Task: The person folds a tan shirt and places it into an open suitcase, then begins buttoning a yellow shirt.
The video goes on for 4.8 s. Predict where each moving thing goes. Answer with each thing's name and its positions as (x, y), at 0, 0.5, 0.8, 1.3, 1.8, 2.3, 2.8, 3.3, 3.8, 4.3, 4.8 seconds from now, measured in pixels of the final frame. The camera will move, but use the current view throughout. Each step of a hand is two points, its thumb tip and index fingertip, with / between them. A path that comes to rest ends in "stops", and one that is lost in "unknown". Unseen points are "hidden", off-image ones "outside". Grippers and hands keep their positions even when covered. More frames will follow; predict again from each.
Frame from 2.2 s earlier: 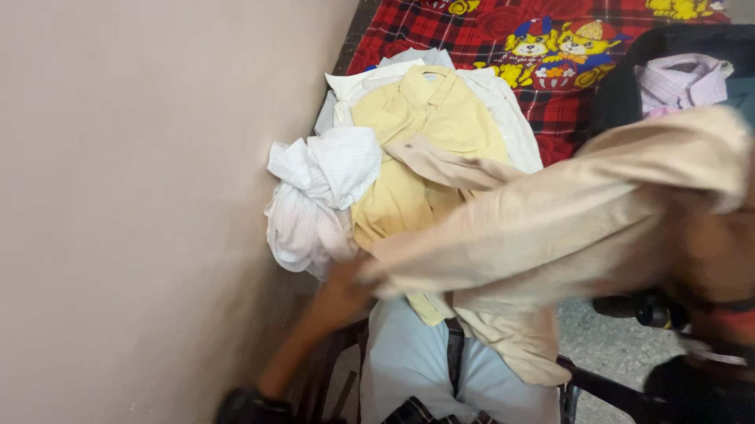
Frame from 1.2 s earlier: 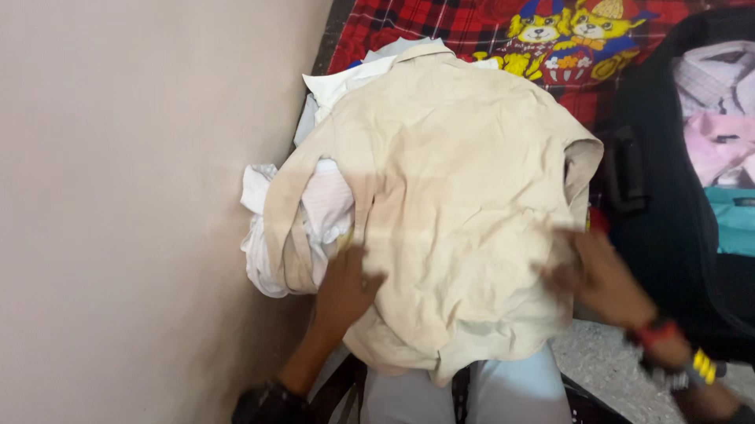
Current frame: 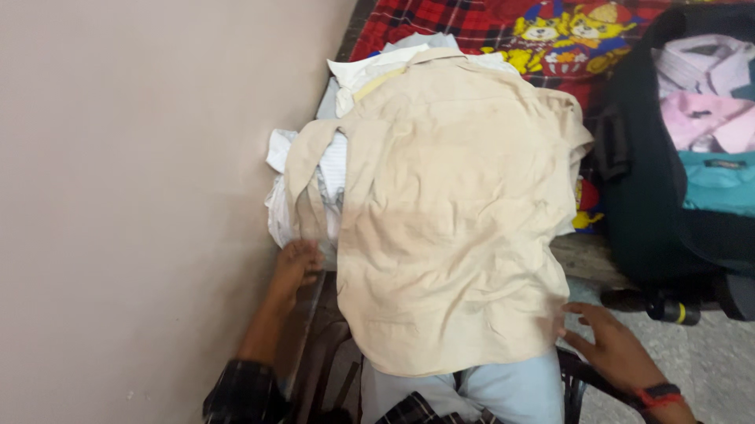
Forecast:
tan long-sleeved shirt: (454, 210) (458, 215) (462, 213) (464, 211) (461, 214) (469, 219) (488, 212) (482, 194) (477, 185) (482, 186) (477, 180)
left hand: (314, 249)/(309, 247) (278, 209)/(283, 210) (301, 101)/(283, 70) (465, 255)/(477, 212) (364, 291)/(356, 274) (383, 329)/(365, 292) (446, 354)/(444, 323) (417, 129)/(416, 116) (399, 83)/(395, 77) (424, 111)/(411, 93) (443, 206)/(435, 166)
right hand: (560, 332)/(570, 309) (550, 353)/(554, 333) (554, 349)/(558, 335) (555, 345)/(558, 330) (505, 206)/(500, 189) (503, 146)/(515, 133) (598, 81)/(613, 76) (572, 120)/(589, 123) (576, 121)/(589, 119) (568, 125)/(581, 122) (559, 127)/(572, 121)

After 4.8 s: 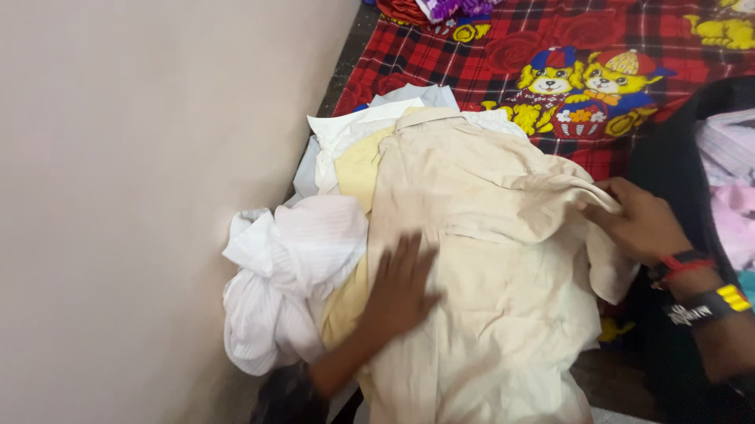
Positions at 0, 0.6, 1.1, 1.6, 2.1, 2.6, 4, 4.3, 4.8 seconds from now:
tan long-sleeved shirt: (481, 265) (477, 303) (470, 303) (477, 307) (476, 322) (487, 284) (473, 308) (486, 307) (474, 290)
left hand: (441, 295)/(431, 246) outside outside outside (435, 329)/(420, 310) (443, 201)/(430, 188) (445, 259)/(430, 222) (453, 258)/(436, 222) (491, 287)/(476, 248)
right hand: (582, 208)/(596, 196) (637, 166)/(635, 162) (610, 169)/(609, 166) (595, 205)/(609, 203) (487, 277)/(495, 244) (501, 355)/(493, 310) outside outside (601, 313)/(593, 305)

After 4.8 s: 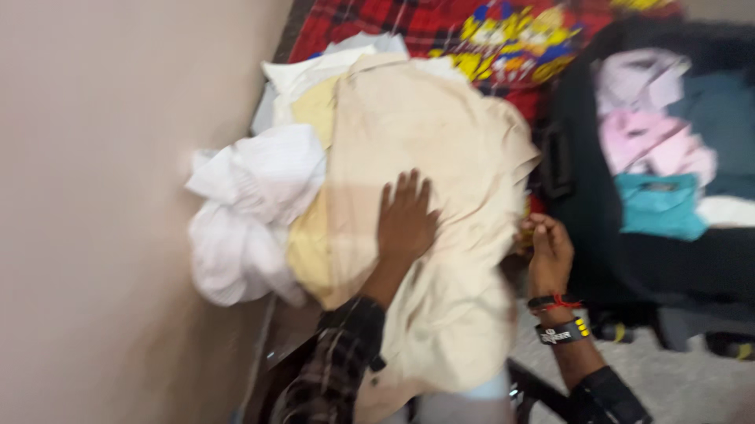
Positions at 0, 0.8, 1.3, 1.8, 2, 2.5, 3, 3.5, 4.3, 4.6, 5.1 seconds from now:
tan long-sleeved shirt: (425, 218) (433, 227) (424, 230) (419, 237) (422, 234) (415, 232) (400, 219) (402, 218) (406, 213) (410, 221) (403, 235)
left hand: (438, 211)/(425, 179) (438, 214)/(425, 183) (433, 205)/(427, 186) (362, 144)/(369, 131) (341, 158)/(333, 147) (423, 140)/(410, 134) (387, 97)/(376, 101) (429, 86)/(423, 87) (411, 86)/(391, 77) (376, 139)/(356, 132) (318, 127)/(313, 137)
right hand: (527, 229)/(521, 223) (548, 206)/(551, 203) (525, 203)/(535, 168) (499, 321)/(511, 291) (513, 337)/(541, 304) (492, 342)/(511, 318) (475, 358)/(486, 342) (475, 363)/(483, 345) (466, 354)/(467, 331) (468, 365)/(460, 333) (471, 362)/(467, 335)

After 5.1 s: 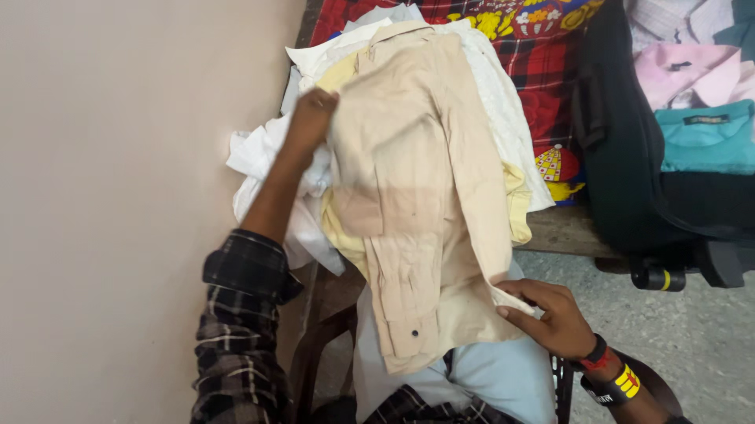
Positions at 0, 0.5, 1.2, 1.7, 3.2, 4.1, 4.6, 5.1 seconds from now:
tan long-sleeved shirt: (427, 194) (434, 200) (440, 203) (433, 194) (420, 191) (420, 183) stops
left hand: (338, 96)/(334, 107) (339, 50)/(347, 59) outside outside (386, 100)/(376, 98) (435, 65)/(413, 65) (429, 77)/(417, 78) (438, 85)/(417, 62)
right hand: (500, 314)/(496, 289) (505, 296)/(506, 275) (537, 303)/(536, 296) (474, 335)/(469, 319) (425, 196)/(425, 219) (465, 257)/(467, 229) (465, 300)/(464, 279) (456, 300)/(457, 303)

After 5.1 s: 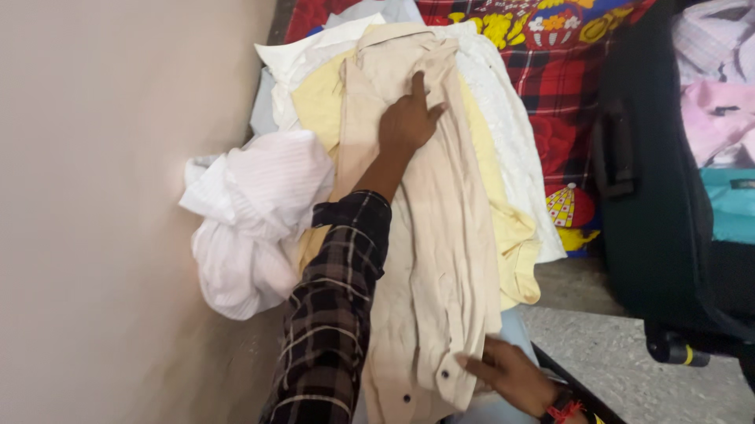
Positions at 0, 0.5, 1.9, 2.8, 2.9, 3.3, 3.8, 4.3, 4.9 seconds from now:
tan long-sleeved shirt: (427, 224) (426, 220) (422, 263) (419, 269) (418, 266) (423, 276) (420, 193) (410, 219) (409, 213)
left hand: (445, 108)/(421, 80) (437, 381)/(448, 323) (376, 393)/(352, 343) (332, 404)/(354, 390) (335, 407)/(353, 396) (358, 404)/(352, 385) (356, 277)/(362, 281) (349, 303)/(355, 287) (344, 285)/(339, 250)
right hand: (463, 361)/(462, 358) (479, 368)/(492, 359) (501, 374)/(512, 347) (534, 410)/(516, 372) (532, 408)/(516, 373) (531, 397)/(530, 369) (499, 274)/(493, 253) (494, 290)/(523, 266) (494, 317)/(503, 241)

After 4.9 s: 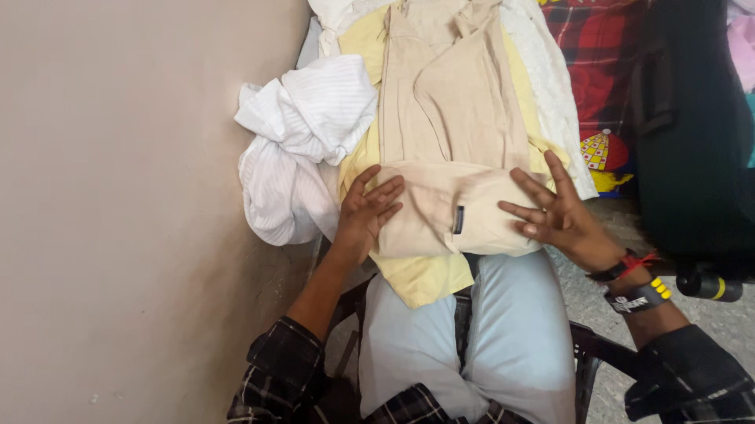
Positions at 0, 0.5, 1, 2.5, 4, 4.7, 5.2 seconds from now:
left hand: (387, 200)/(382, 172) (446, 239)/(448, 205) (444, 218)/(439, 208) (420, 263)/(454, 218) (397, 194)/(385, 203) (396, 196)/(379, 193) (455, 248)/(471, 212)
right hand: (529, 231)/(542, 161) (490, 259)/(479, 222) (488, 261)/(478, 233) (513, 256)/(499, 214) (556, 186)/(568, 177) (521, 175)/(532, 167) (471, 235)/(472, 198)

